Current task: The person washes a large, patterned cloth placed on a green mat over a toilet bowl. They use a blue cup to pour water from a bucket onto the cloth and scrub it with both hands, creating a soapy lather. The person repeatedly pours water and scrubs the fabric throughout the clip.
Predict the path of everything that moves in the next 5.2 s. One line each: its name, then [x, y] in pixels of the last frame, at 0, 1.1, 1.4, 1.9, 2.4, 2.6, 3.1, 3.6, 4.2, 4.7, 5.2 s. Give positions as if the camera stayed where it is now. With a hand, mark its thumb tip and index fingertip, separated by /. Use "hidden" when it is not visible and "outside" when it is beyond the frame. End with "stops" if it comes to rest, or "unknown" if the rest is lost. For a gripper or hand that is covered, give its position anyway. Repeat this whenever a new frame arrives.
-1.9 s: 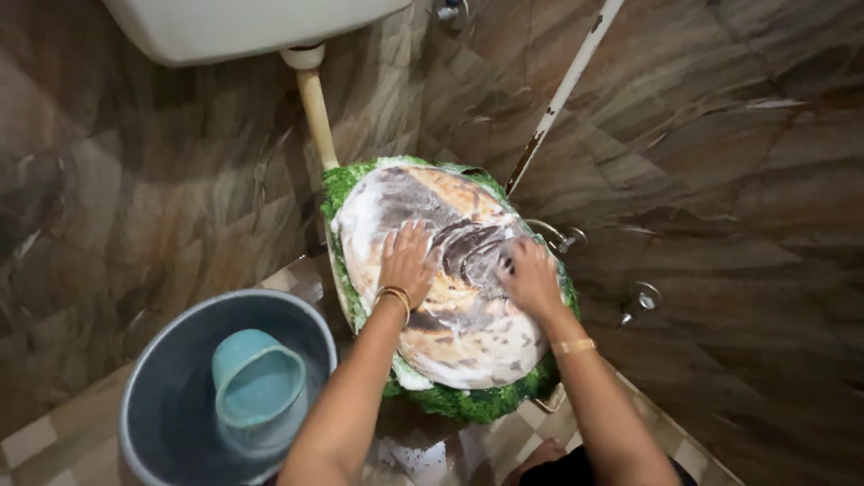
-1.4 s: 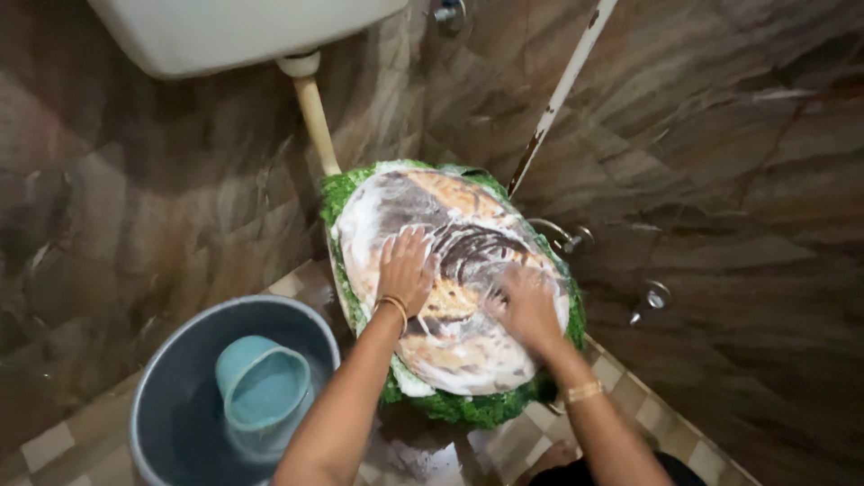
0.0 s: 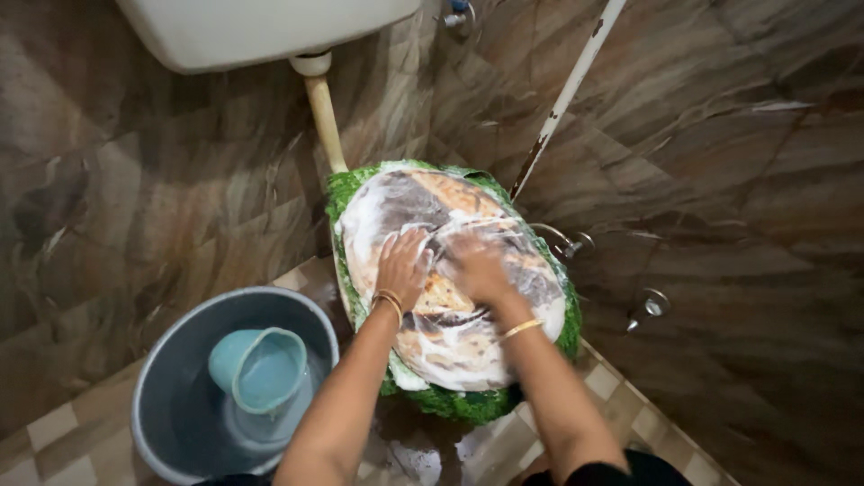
left hand: [427, 252]/[424, 234] [422, 253]/[425, 239] [410, 248]/[423, 240] [415, 251]/[427, 242] [422, 243]/[432, 233] [431, 253]/[437, 237] [397, 244]/[402, 218] [411, 259]/[421, 229] [423, 239]/[424, 205] [493, 282]/[498, 260] [509, 288]/[522, 252]
right hand: [445, 272]/[449, 243] [468, 274]/[476, 245] [441, 362]/[438, 332] [423, 330]/[420, 298] [450, 291]/[450, 262] [462, 347]/[461, 322] [494, 293]/[500, 271] [498, 291]/[501, 274] [498, 291]/[511, 265] [497, 291]/[518, 259] [493, 292]/[517, 260]

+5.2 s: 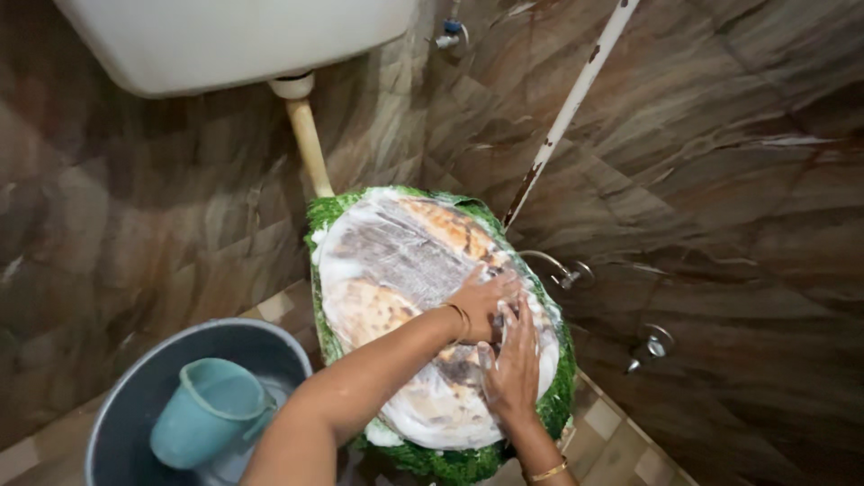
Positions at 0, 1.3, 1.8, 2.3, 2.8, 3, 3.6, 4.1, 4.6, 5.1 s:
left hand: [500, 329]/[515, 289] [453, 374]/[463, 329] [361, 297]/[353, 260] [424, 290]/[422, 256] [481, 384]/[482, 337] [429, 280]/[420, 244] [455, 289]/[451, 255] [470, 382]/[480, 338] [404, 322]/[402, 280] [418, 256]/[412, 224]
right hand: [479, 340]/[506, 304] [485, 337]/[506, 307] [487, 332]/[505, 307] [495, 333]/[510, 308] [499, 341]/[509, 309] [507, 333]/[511, 310] [499, 334]/[506, 309] [495, 336]/[506, 306] [495, 331]/[503, 303] [487, 332]/[507, 306]

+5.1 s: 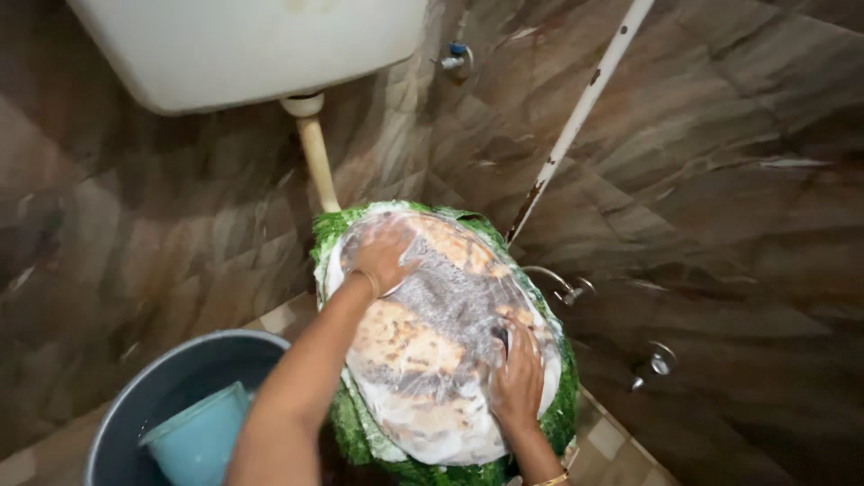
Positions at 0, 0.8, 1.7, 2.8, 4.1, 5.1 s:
left hand: [423, 269]/[418, 237] [401, 265]/[397, 233] [419, 362]/[428, 327] [454, 372]/[444, 325] [401, 308]/[393, 281] [389, 302]/[377, 277]
right hand: [490, 345]/[510, 319] [501, 338]/[512, 316] [497, 341]/[510, 314] [468, 389]/[486, 350] [454, 302]/[470, 269] [445, 359]/[440, 316]

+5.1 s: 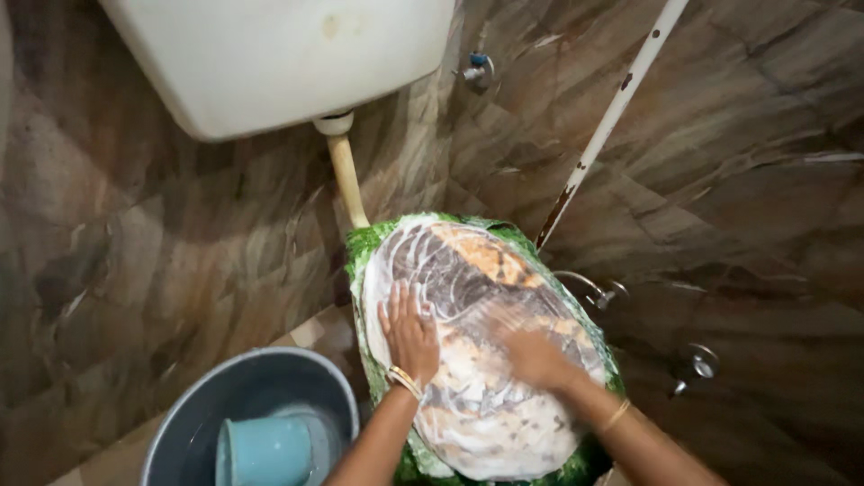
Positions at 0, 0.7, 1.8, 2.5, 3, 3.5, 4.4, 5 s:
left hand: [427, 305]/[413, 281] [397, 301]/[369, 285] [383, 301]/[355, 292] [385, 301]/[367, 285] [387, 301]/[378, 287] [513, 411]/[504, 361] [458, 322]/[452, 292] [482, 314]/[483, 291]
right hand: [484, 360]/[475, 318] [475, 311]/[469, 273] [380, 269]/[393, 252] [389, 315]/[381, 289] [428, 379]/[432, 335] [555, 367]/[582, 338] [559, 374]/[563, 358] [560, 372]/[564, 358]

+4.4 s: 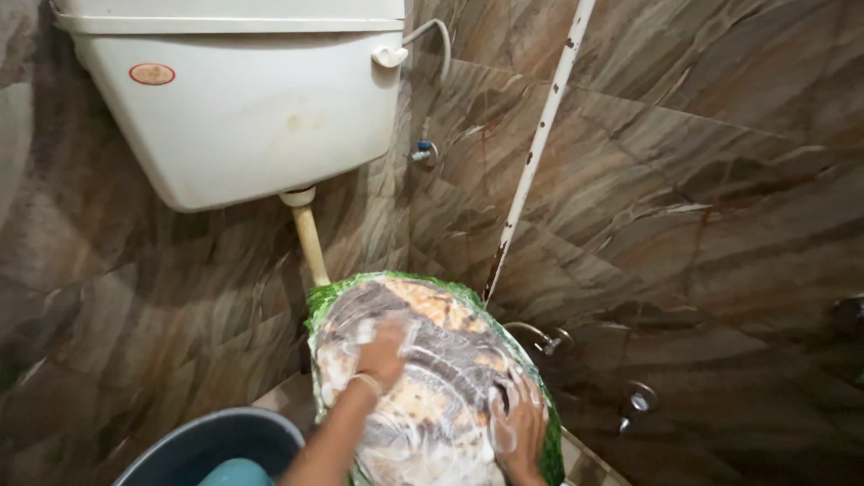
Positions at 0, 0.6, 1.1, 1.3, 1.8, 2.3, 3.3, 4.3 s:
left hand: [412, 359]/[406, 333] [432, 351]/[433, 331] [472, 421]/[491, 392] [433, 338]/[437, 316] [487, 426]/[500, 398] [396, 373]/[412, 338] [466, 409]/[478, 375] [374, 363]/[366, 334]
right hand: [494, 394]/[499, 381] [497, 393]/[501, 382] [506, 387]/[512, 374] [499, 392]/[507, 380] [508, 387]/[510, 372] [503, 386]/[505, 376] [500, 391]/[500, 376] [511, 387]/[506, 374]

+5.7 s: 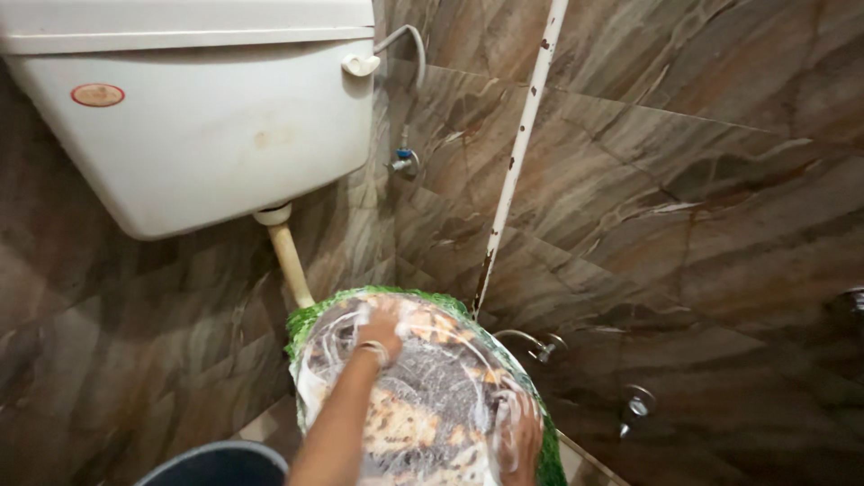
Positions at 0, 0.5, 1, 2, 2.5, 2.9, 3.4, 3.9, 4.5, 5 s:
left hand: [398, 339]/[400, 306] [474, 429]/[494, 395] [402, 458]/[418, 413] [443, 386]/[447, 349] [466, 449]/[480, 413] [387, 408]/[387, 372] [423, 375]/[402, 339] [457, 435]/[477, 400] [396, 455]/[413, 408] [404, 415]/[397, 377]
right hand: [502, 403]/[501, 395] [502, 406]/[512, 387] [499, 402]/[505, 387] [500, 406]/[510, 389] [498, 404]/[508, 387] [502, 403]/[502, 390] [495, 405]/[500, 392] [498, 408]/[510, 391] [462, 422]/[468, 405] [428, 437]/[435, 400]

